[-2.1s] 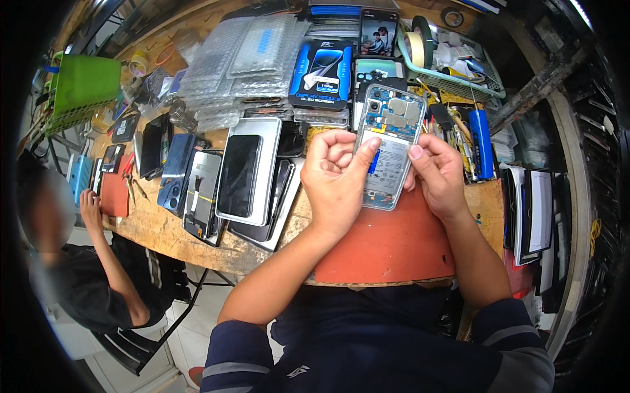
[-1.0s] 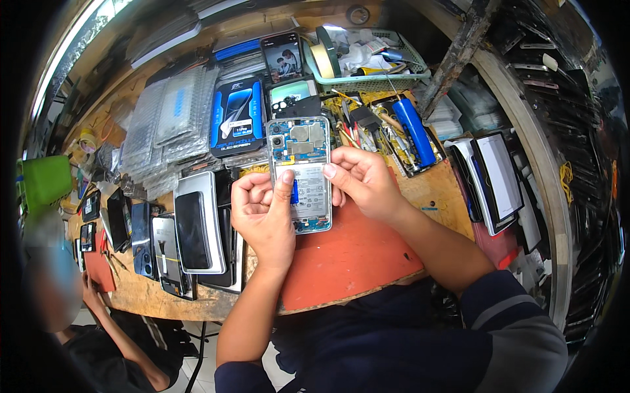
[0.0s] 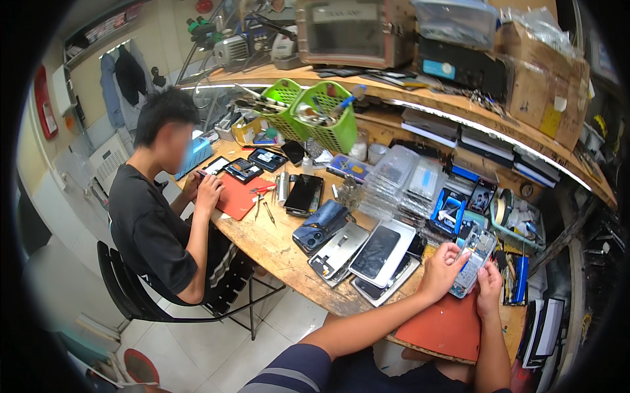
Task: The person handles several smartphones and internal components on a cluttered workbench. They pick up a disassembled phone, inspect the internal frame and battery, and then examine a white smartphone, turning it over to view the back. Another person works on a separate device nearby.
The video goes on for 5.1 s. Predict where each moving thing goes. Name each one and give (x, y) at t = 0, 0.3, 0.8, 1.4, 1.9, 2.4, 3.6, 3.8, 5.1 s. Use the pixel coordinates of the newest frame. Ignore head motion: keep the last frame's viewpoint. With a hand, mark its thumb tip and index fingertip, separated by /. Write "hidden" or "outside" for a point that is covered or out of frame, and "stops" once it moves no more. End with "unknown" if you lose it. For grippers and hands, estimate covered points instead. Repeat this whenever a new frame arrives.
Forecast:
disassembled phone with exposed battery: (472, 261) (477, 284) (446, 320) stops
left hand: (467, 255)/(460, 252) (472, 248)/(462, 250) (432, 333)/(423, 335) (414, 363)/(413, 356) (398, 384)/(395, 385) (362, 365)/(364, 362) (304, 351)/(306, 352) (292, 268)/(288, 262) (308, 242)/(302, 222)
right hand: (482, 268)/(476, 264) (493, 286)/(486, 288) (471, 321)/(470, 318) (455, 373)/(462, 367) outside (441, 383)/(444, 378) (371, 359)/(374, 354) (403, 350)/(413, 339) unknown

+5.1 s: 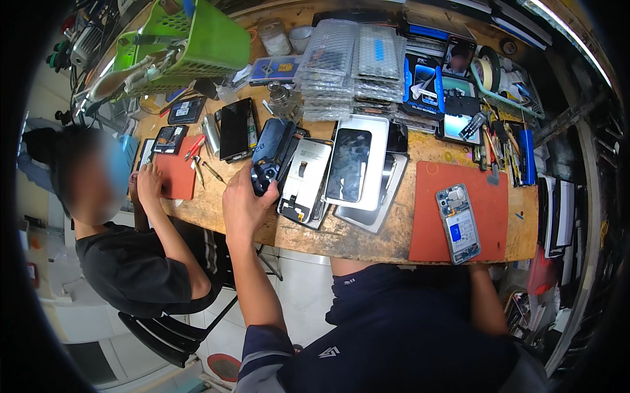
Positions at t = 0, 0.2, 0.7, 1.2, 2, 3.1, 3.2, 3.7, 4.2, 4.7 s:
white smartphone with handwriting on back: (234, 129) (234, 129) (234, 128) (222, 119) (220, 146) (294, 153) (378, 139) (500, 124) (501, 130) (501, 132)
dark blue phone back cover: (270, 154) (257, 146) (267, 159) stops
left hand: (268, 182)/(250, 164) (252, 177)/(243, 162) (242, 151)/(222, 143) (211, 135)/(218, 139) (190, 164)/(211, 147) (292, 208)/(286, 141) (394, 203)/(351, 123) (484, 172)/(475, 119) (475, 172)/(470, 119) (481, 176)/(476, 125)

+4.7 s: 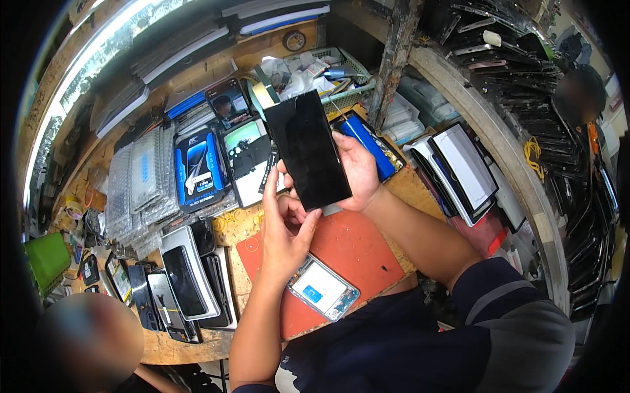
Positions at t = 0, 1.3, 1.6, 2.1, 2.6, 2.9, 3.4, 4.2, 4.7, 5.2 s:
left hand: (316, 213)/(272, 168) (316, 214)/(272, 168) (317, 214)/(272, 169) (318, 214)/(273, 168) (324, 233)/(327, 213) (325, 232)/(325, 211) (314, 220)/(307, 185) (315, 224)/(316, 199) (303, 217)/(296, 184) (290, 208)/(273, 179)

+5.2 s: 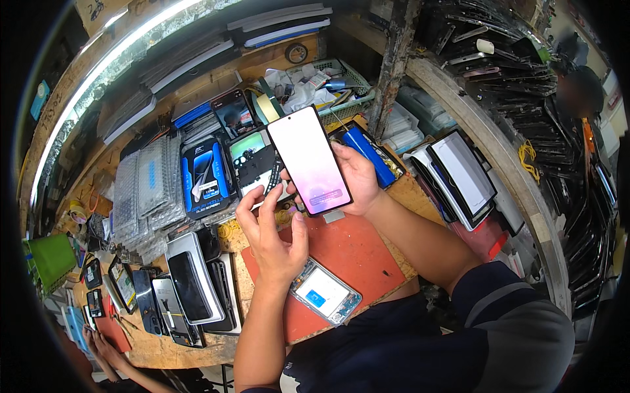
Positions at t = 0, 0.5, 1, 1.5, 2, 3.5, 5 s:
white smartphone with handwriting on back: (309, 161) (309, 162) (291, 211) (291, 218) (301, 192) (291, 204) (290, 208)
left hand: (294, 215)/(277, 187) (286, 214)/(268, 188) (294, 208)/(244, 183) (227, 208)/(235, 206) (283, 202)/(275, 183) (266, 199)/(277, 196) (269, 207)/(276, 210)
right hand: (335, 141)/(293, 144) (333, 141)/(290, 149) (304, 193)/(282, 218) (305, 204)/(284, 226) (298, 177)/(290, 164) (299, 189)/(287, 185) (300, 197)/(290, 192)

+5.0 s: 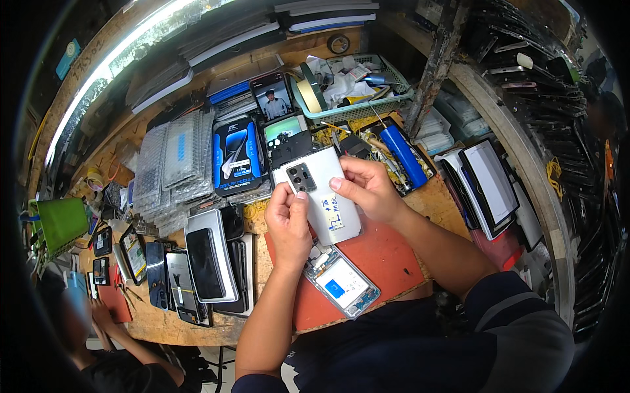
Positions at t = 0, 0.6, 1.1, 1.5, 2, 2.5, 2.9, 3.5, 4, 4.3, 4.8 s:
white smartphone with handwriting on back: (322, 196) (322, 196) (322, 197) (322, 197) (317, 202) (280, 191) (224, 305) (119, 326) (100, 290) (105, 276) (105, 260)
left hand: (301, 192)/(308, 196) (302, 187)/(307, 191) (305, 186)/(309, 188) (306, 186)/(308, 186) (302, 184)/(303, 183) (278, 183)/(280, 177) (217, 273)/(215, 257) (128, 316)/(130, 312) (114, 276)/(114, 276) (117, 275)/(117, 275) (125, 269)/(121, 266)
right hand: (333, 185)/(323, 180) (332, 185)/(322, 179) (333, 184)/(323, 179) (331, 180)/(326, 181) (325, 187)/(320, 187) (310, 206)/(304, 207) (301, 222)/(302, 223) (311, 217)/(311, 217) (319, 208)/(317, 207) (320, 210)/(318, 208) (323, 213)/(321, 210)

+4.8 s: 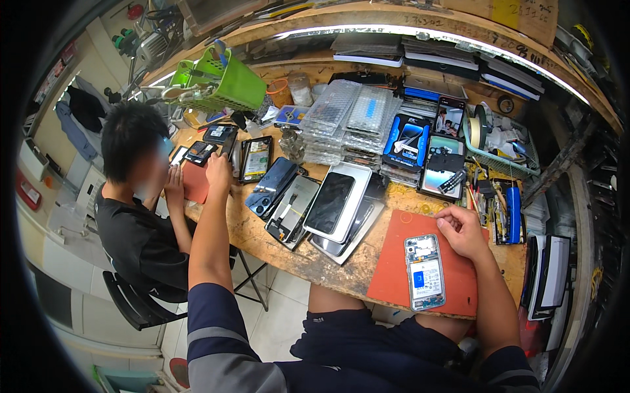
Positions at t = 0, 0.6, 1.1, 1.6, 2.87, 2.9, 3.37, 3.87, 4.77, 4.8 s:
left hand: (226, 166)/(225, 160) (237, 167)/(231, 160) (422, 184)/(432, 165) (442, 205)/(449, 184) (407, 238)/(405, 232) (408, 238)/(406, 232) (421, 237)/(420, 230) (421, 216)/(418, 211) (412, 201)/(408, 199) (415, 201)/(411, 199)
right hand: (439, 222)/(439, 219) (439, 223)/(439, 219) (426, 240)/(426, 225) (442, 211)/(427, 238) (465, 195)/(451, 211) (464, 195)/(451, 211) (460, 198)/(449, 213) (456, 200)/(449, 213) (449, 205)/(447, 216) (449, 205)/(447, 217)

